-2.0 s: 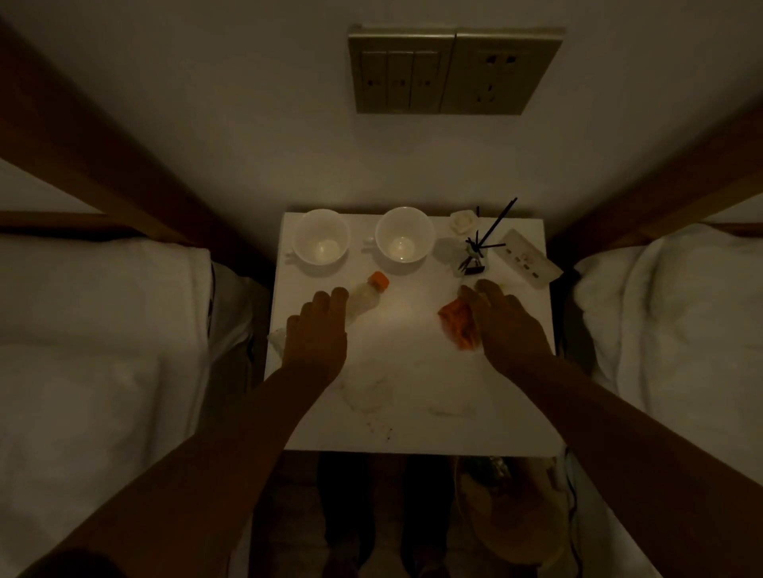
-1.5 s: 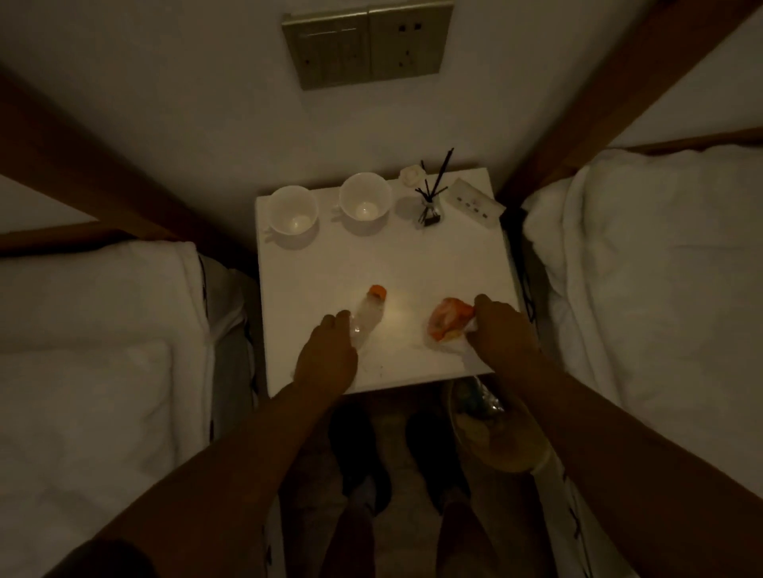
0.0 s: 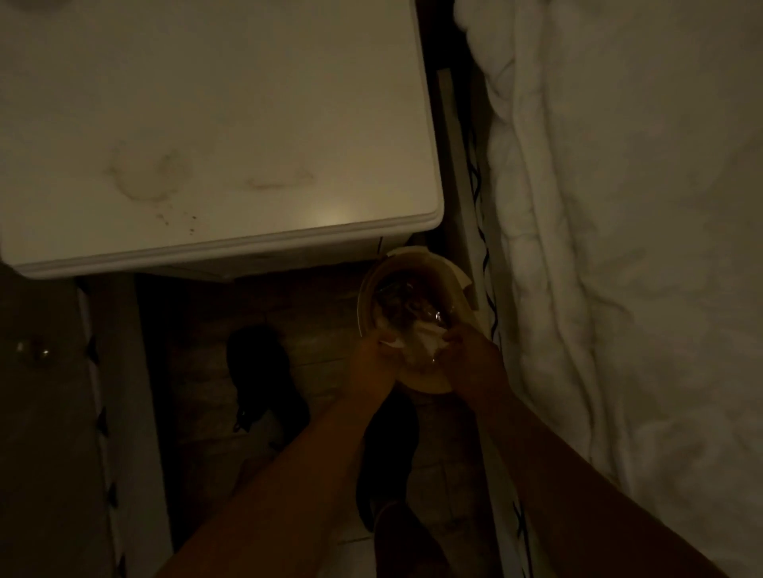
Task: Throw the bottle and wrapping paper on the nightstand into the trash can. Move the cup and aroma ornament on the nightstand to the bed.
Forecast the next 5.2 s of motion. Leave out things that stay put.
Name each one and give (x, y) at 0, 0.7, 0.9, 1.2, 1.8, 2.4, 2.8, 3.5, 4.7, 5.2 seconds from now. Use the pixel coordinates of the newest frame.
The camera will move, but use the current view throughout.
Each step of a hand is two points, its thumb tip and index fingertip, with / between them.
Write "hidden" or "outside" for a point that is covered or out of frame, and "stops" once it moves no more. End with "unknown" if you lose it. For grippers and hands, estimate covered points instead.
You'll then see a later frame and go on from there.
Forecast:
left hand: (393, 352)/(402, 350) (156, 234)/(157, 246) (54, 179)/(72, 174) outside outside outside outside outside outside outside
right hand: (446, 347)/(446, 333) (239, 215)/(259, 204) (122, 130)/(164, 117) outside outside outside outside outside outside outside

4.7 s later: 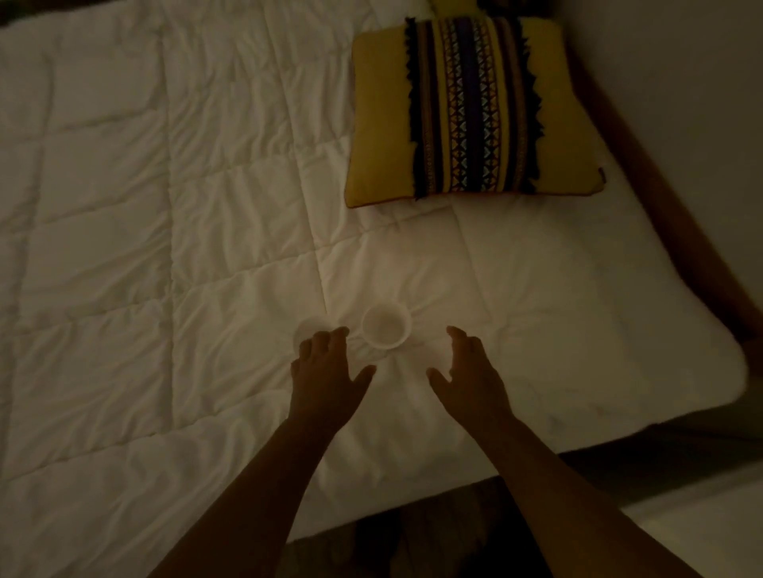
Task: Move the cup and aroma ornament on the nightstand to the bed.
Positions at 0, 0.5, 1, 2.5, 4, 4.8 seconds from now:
reed diffuser with white flower: outside outside outside outside (458, 311) (456, 314)
small white no-smoking sign: outside outside outside outside (499, 305) (505, 286)
left hand: (374, 365)/(342, 327) (631, 459)/(612, 427) outside outside (472, 321)/(460, 305) (470, 399)/(448, 372)
right hand: (429, 366)/(452, 326) (699, 505)/(689, 499) outside outside (524, 301)/(512, 293) (568, 403)/(565, 381)

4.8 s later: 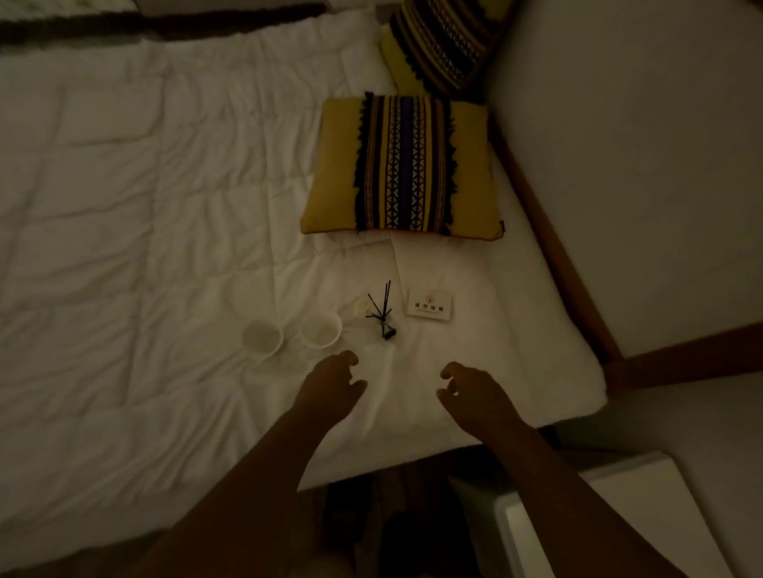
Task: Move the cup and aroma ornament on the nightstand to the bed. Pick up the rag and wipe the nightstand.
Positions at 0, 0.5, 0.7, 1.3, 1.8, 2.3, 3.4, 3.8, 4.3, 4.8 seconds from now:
left hand: (366, 380)/(356, 360) outside outside unknown
right hand: (437, 387)/(441, 373) outside/(180, 540) outside unknown

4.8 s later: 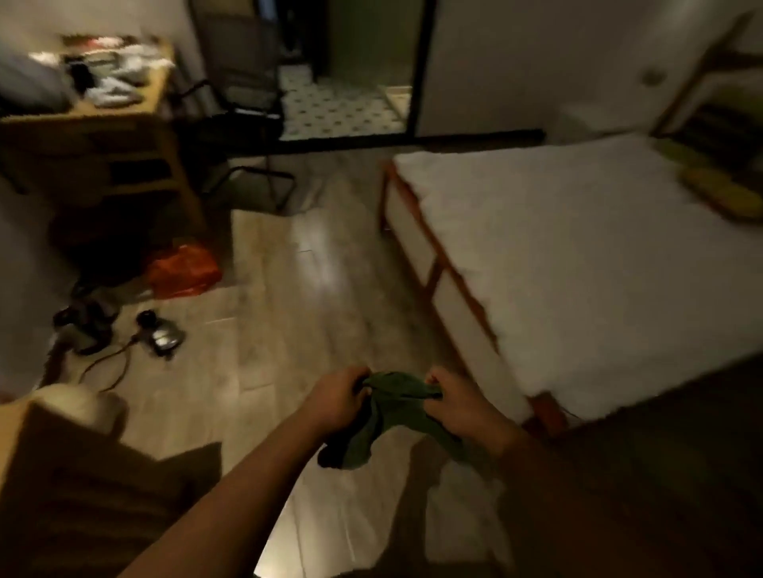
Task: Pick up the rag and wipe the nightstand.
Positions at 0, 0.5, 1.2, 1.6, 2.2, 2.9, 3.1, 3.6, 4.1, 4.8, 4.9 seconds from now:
green rag: (391, 405) (743, 440) outside outside outside outside outside outside outside outside outside
left hand: (369, 385)/(372, 383) (753, 412)/(721, 402) outside outside outside outside outside outside outside outside outside
right hand: (427, 405)/(429, 399) outside outside outside outside outside outside outside outside outside outside

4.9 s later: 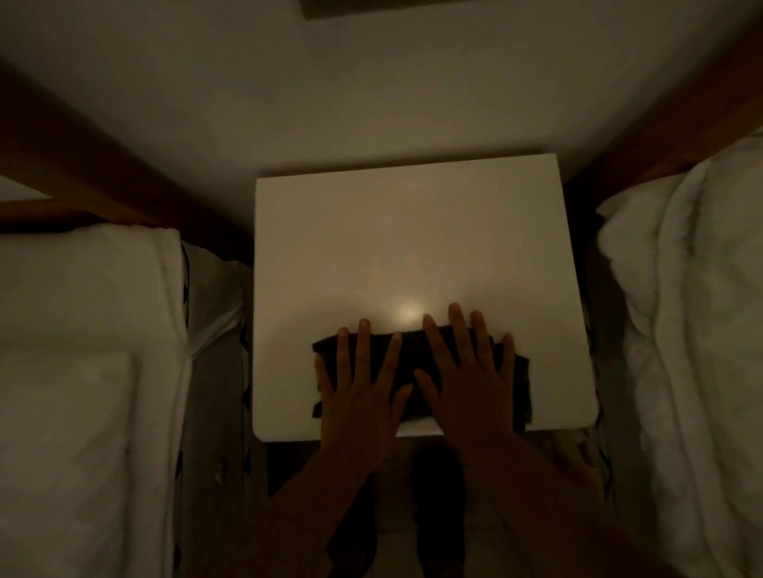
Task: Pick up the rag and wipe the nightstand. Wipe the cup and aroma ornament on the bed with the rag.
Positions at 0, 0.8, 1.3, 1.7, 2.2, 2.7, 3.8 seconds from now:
green rag: (416, 373) (463, 243) (411, 359) (350, 393) (364, 397) (224, 525) outside
left hand: (406, 385)/(388, 338) (455, 251)/(440, 211) (403, 364)/(387, 316) (338, 410)/(320, 361) (330, 412)/(318, 398) (198, 518)/(229, 491) outside
right hand: (419, 368)/(436, 320) (470, 241)/(486, 200) (419, 355)/(443, 311) (353, 399)/(372, 348) (341, 418)/(386, 377) (219, 511)/(227, 482) outside

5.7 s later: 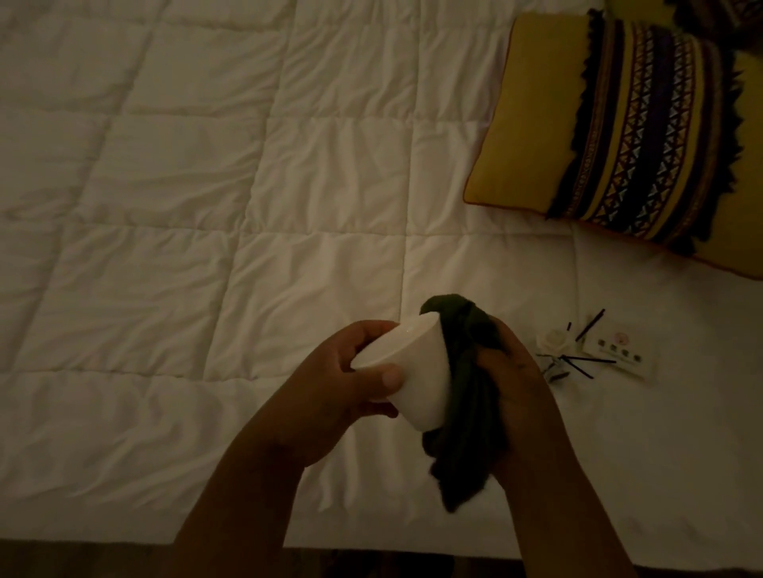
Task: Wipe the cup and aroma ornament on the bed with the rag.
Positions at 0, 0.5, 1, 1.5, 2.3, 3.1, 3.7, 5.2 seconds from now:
white cup with handle: (408, 367) (396, 342) (402, 377) (400, 372) (384, 306) (386, 336) stops
white cup with handle: (476, 349) (476, 349) (476, 349) (476, 349) (476, 349) (476, 349) (473, 347) (490, 451)
green rag: (467, 396) (431, 386) (450, 411) (458, 404) (408, 407) (457, 451) (497, 479) (547, 485)
left hand: (408, 379)/(408, 335) (418, 345)/(402, 340) (410, 421)/(407, 351) (405, 389)/(403, 341) (416, 336)/(370, 284) (408, 360)/(382, 292) (474, 374)/(466, 311) (476, 512)/(514, 393)
right hand: (466, 330)/(449, 313) (413, 401)/(446, 345) (460, 355)/(455, 333) (448, 343)/(434, 320) (420, 384)/(416, 361) (466, 432)/(462, 406) (511, 464)/(506, 436) (509, 415)/(489, 408)

